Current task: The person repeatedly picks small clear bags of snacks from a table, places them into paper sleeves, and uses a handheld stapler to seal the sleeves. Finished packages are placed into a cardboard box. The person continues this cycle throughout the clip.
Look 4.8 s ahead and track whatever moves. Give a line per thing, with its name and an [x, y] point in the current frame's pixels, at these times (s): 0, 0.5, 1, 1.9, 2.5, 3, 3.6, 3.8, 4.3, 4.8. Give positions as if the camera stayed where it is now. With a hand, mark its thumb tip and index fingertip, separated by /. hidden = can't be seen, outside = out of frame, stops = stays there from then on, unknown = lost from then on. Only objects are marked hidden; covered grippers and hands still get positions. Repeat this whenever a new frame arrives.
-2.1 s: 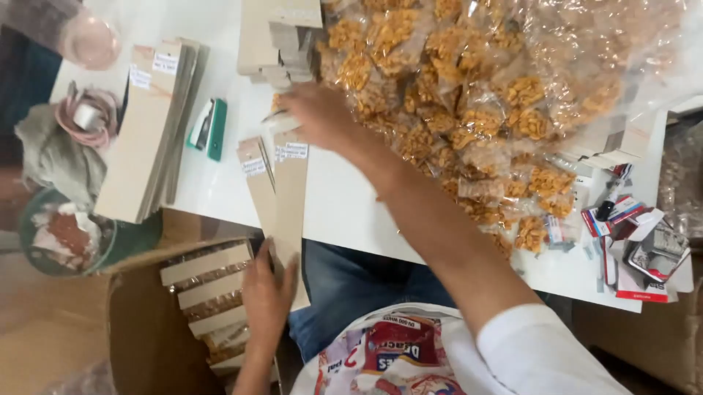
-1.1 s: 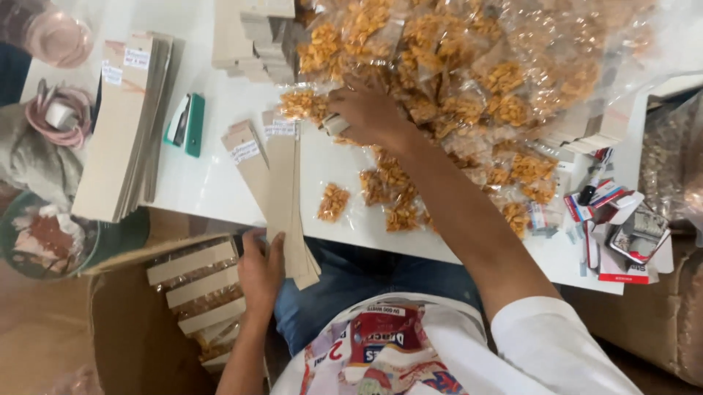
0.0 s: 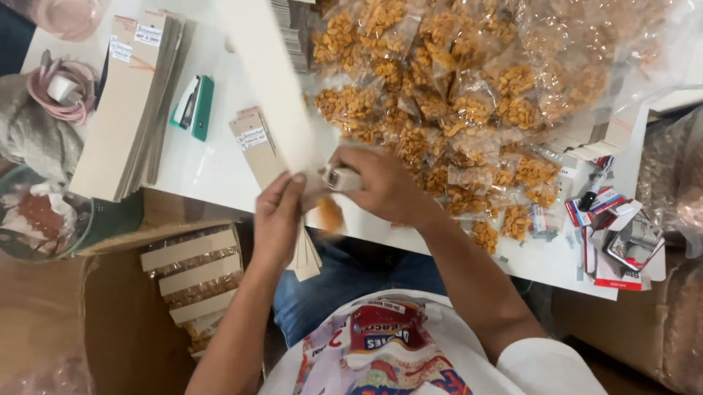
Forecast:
beige handheld stapler: [344, 179] [358, 135] [355, 87] [323, 197] [332, 100] [332, 108] [339, 75] [338, 88] [339, 111] [310, 206]
labelled cardboard strip: [269, 77] [290, 71] [304, 61] [281, 64] [284, 48] [279, 46] [287, 56] [289, 59] [206, 84] [252, 85]
small clear bag of orange snacks: [327, 214] [327, 186] [327, 164] hidden hidden hidden hidden hidden hidden hidden
small clear bag of orange snacks: hidden hidden hidden [305, 152] [316, 155] [314, 152] [321, 155] [325, 176] [292, 180] hidden
small clear bag of orange snacks: hidden hidden hidden hidden hidden hidden hidden hidden [350, 132] [288, 173]
left hand: [299, 180]/[309, 174] [317, 157]/[326, 152] [311, 150]/[301, 146] [273, 131]/[311, 137] [301, 128]/[312, 138] [286, 131]/[307, 150] [302, 143]/[316, 146] [316, 164]/[323, 155] [271, 162]/[260, 156] [266, 148]/[297, 147]
right hand: [327, 198]/[330, 171] [330, 148]/[336, 132] [353, 66]/[336, 101] [309, 170]/[312, 169] [305, 114]/[315, 102] [311, 111]/[319, 110] [323, 62]/[308, 86] [323, 74]/[297, 72] [355, 116]/[351, 99] [291, 179]/[303, 181]

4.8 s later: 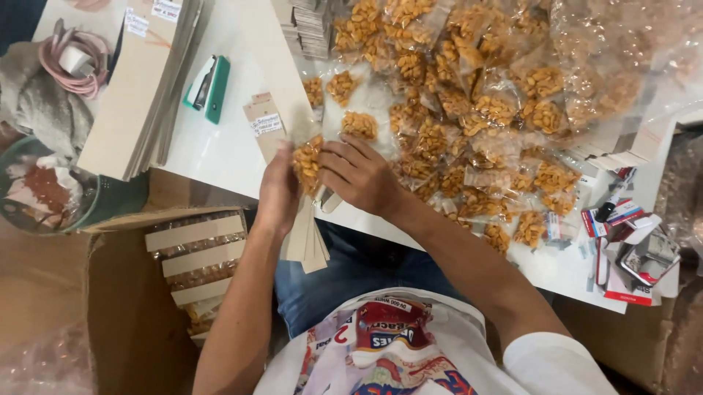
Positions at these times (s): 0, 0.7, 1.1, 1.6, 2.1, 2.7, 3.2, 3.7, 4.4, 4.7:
beige handheld stapler: [328, 199] [328, 125] [351, 109] [344, 120] [346, 86] [336, 105] [329, 118] [322, 95] [331, 116] [333, 112]
labelled cardboard strip: [277, 68] [304, 61] [295, 73] [297, 74] [297, 76] [242, 79] [275, 84] [272, 91] [224, 97] [260, 92]
small clear bag of orange snacks: [308, 162] [323, 172] [326, 180] hidden hidden hidden hidden hidden hidden hidden
small clear bag of orange snacks: [358, 125] [345, 134] [340, 138] [326, 172] [324, 163] [309, 175] [325, 183] hidden hidden hidden
small clear bag of orange snacks: hidden hidden hidden hidden hidden [362, 118] [301, 154] [316, 166] [303, 173] [311, 170]
small clear bag of orange snacks: [312, 90] [312, 90] [312, 90] [312, 90] [312, 90] [312, 90] [312, 90] [312, 90] [312, 90] [343, 118]
left hand: [288, 136]/[318, 136] [310, 136]/[323, 140] [307, 146]/[313, 140] [294, 148]/[313, 146] [306, 144]/[320, 157] [285, 154]/[288, 150] [272, 142]/[302, 139] [295, 147]/[304, 159] [274, 156]/[277, 156] [282, 144]/[282, 139]
right hand: [311, 169]/[323, 172] [328, 139]/[332, 121] [356, 120]/[356, 96] [328, 129]/[337, 122] [326, 82]/[324, 88] [382, 113]/[389, 106] [322, 131]/[323, 113] [303, 106]/[304, 95] [341, 121]/[337, 105] [333, 143]/[337, 132]

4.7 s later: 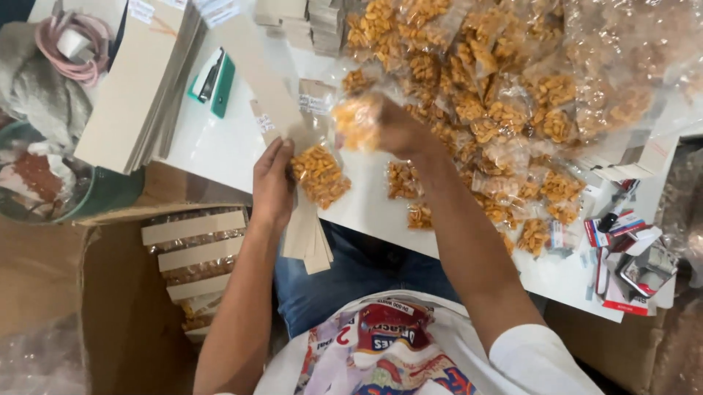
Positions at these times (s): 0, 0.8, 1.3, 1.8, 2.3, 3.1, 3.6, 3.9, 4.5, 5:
beige handheld stapler: [339, 111] [349, 96] [353, 96] [375, 73] [388, 126] [351, 110] [359, 69] [356, 77] [346, 84] [366, 60]
labelled cardboard strip: [267, 88] [292, 90] [306, 90] [336, 89] [312, 98] [317, 103] [323, 105] [298, 93] [313, 101] [340, 110]
small clear bag of orange snacks: [356, 121] [326, 160] [335, 161] [354, 165] [341, 155] hidden hidden hidden hidden hidden
small clear bag of orange snacks: hidden hidden [420, 119] [420, 119] [411, 113] [337, 153] [340, 167] [326, 151] hidden hidden
small clear bag of orange snacks: [357, 81] [357, 81] [357, 81] [357, 81] [357, 81] [357, 81] [347, 103] [342, 114] [330, 142] [351, 150]
left hand: [288, 143]/[287, 137] [303, 137]/[315, 156] [308, 139]/[327, 142] [331, 148]/[343, 151] [324, 131]/[318, 150] [330, 127]/[343, 141] [328, 149]/[340, 138] [303, 131]/[308, 151] [311, 122]/[326, 134] [333, 135]/[347, 144]
right hand: [344, 145]/[347, 134] [336, 106]/[339, 92] [338, 84]/[325, 92] [366, 58]/[359, 100] [403, 117]/[407, 113] [343, 118]/[349, 107] [345, 51]/[351, 99] [368, 68]/[371, 54] [328, 92]/[332, 91] [362, 46]/[347, 88]

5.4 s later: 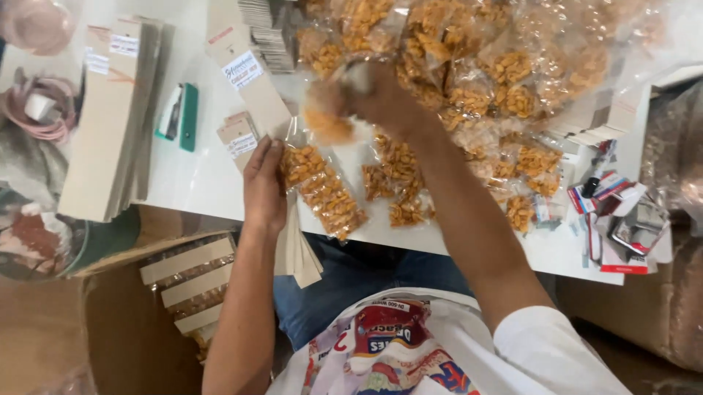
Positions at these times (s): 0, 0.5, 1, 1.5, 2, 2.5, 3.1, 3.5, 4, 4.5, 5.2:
beige handheld stapler: [354, 79] [319, 61] [332, 108] [317, 101] [315, 58] [363, 88] [360, 92] [305, 97] [309, 83] [308, 54] [381, 251]
labelled cardboard strip: [279, 128] [291, 127] [285, 132] [296, 138] [304, 149] [289, 146] [285, 153] [306, 149] [305, 155] [324, 161] [294, 164]
small clear bag of orange snacks: [326, 118] [310, 152] [308, 157] hidden hidden hidden hidden hidden hidden hidden hidden
small clear bag of orange snacks: hidden hidden [321, 90] [306, 155] [310, 157] [293, 153] [287, 156] hidden hidden hidden hidden
small clear bag of orange snacks: hidden hidden hidden hidden hidden hidden hidden [304, 145] [301, 139] [319, 154] [279, 141]
left hand: [278, 147]/[271, 136] [282, 137]/[293, 153] [280, 144]/[293, 152] [256, 127]/[284, 122] [284, 138]/[308, 154] [258, 129]/[284, 144] [246, 133]/[266, 134] [253, 123]/[293, 118] [281, 132]/[300, 140] [310, 144]/[325, 141] [263, 129]/[259, 115]
right hand: [331, 104]/[334, 94] [300, 61]/[296, 83] [333, 116]/[340, 82] [306, 120]/[308, 100] [300, 46]/[292, 92] [376, 93]/[380, 73] [366, 102]/[369, 86] [297, 114]/[304, 102] [293, 102]/[295, 81] [290, 36]/[296, 84] [373, 229]/[367, 226]

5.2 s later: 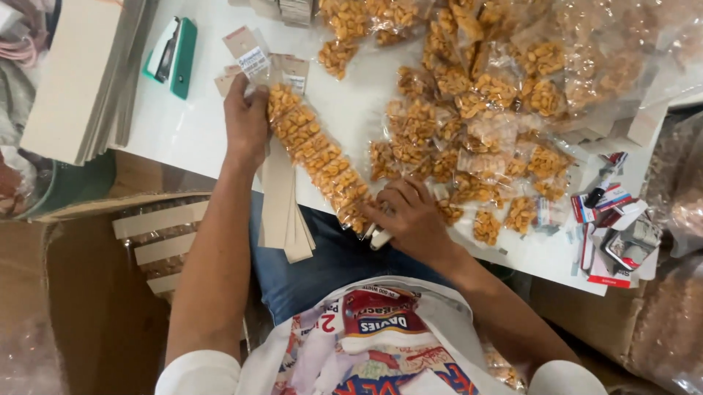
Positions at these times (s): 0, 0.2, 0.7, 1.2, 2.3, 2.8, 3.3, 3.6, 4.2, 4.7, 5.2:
beige handheld stapler: [379, 235] [369, 229] [339, 207] [337, 164] [373, 152] [458, 75] [429, 36] [367, 118] [368, 168] [405, 160] [387, 146]
labelled cardboard strip: [298, 129] [298, 128] [297, 129] [296, 133] [228, 336] hidden hidden hidden hidden hidden hidden
labelled cardboard strip: hidden hidden hidden hidden [282, 159] [282, 159] [282, 159] [282, 159] [278, 159] [222, 110] [242, 52]
left hand: [267, 85]/[263, 69] [261, 85]/[262, 72] [261, 87]/[265, 74] [260, 86]/[256, 73] [256, 305]/[258, 292] [216, 271]/[224, 270] [271, 229]/[255, 208] [292, 234]/[265, 212] [273, 227]/[269, 236] [247, 220]/[241, 212] [278, 157]/[287, 144]
right hand: [374, 211]/[367, 207] [377, 209]/[363, 204] [341, 220]/[336, 186] [327, 180]/[332, 148] [376, 150]/[367, 138] [435, 63]/[442, 61] [415, 46]/[435, 3] [370, 102]/[375, 103] [369, 182]/[378, 144] [407, 168]/[389, 143] [351, 175]/[352, 157]

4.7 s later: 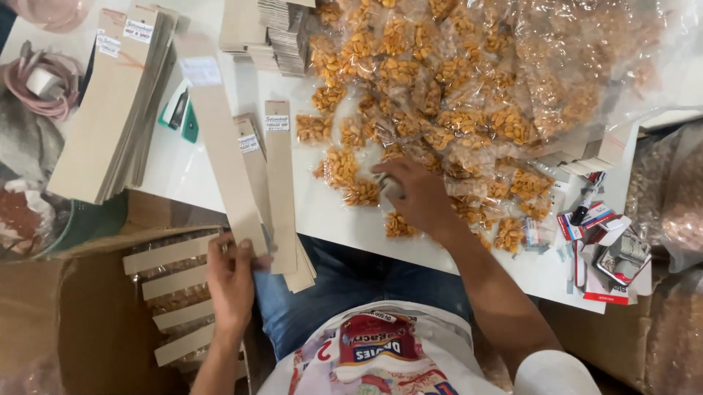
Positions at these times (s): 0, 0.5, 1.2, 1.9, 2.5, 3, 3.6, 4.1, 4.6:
beige handheld stapler: [390, 185] [367, 171] [348, 148] [309, 128] [337, 123] [320, 139] [333, 115] [343, 142] [331, 236]
labelled cardboard strip: [224, 148] [241, 99] [268, 82] [258, 82] [193, 77] [265, 74] [261, 65] [285, 101] [269, 97]
small clear bag of orange snacks: hidden [331, 232] [313, 197] [302, 187] [276, 192] hidden hidden hidden hidden
small clear bag of orange snacks: [312, 128] [312, 128] hidden hidden [278, 141] [311, 191] [311, 179] [325, 201] [307, 214]
small clear bag of orange snacks: [361, 193] [361, 193] [361, 193] [361, 193] [361, 193] [361, 193] [361, 193] [347, 185] [332, 177]
left hand: [245, 246]/[240, 239] [272, 186]/[280, 175] [301, 176]/[306, 166] [285, 180]/[249, 143] [255, 179]/[264, 184] [286, 164]/[306, 169] [294, 160]/[312, 174] [309, 194]/[317, 199] [293, 180]/[302, 173]
right hand: [392, 193]/[374, 171] [336, 199]/[336, 182] [316, 164]/[318, 141] [315, 94]/[308, 134] [311, 142]/[313, 140] [307, 154]/[315, 145] [307, 118]/[316, 128] [327, 149]/[328, 143] [317, 205]/[324, 207]

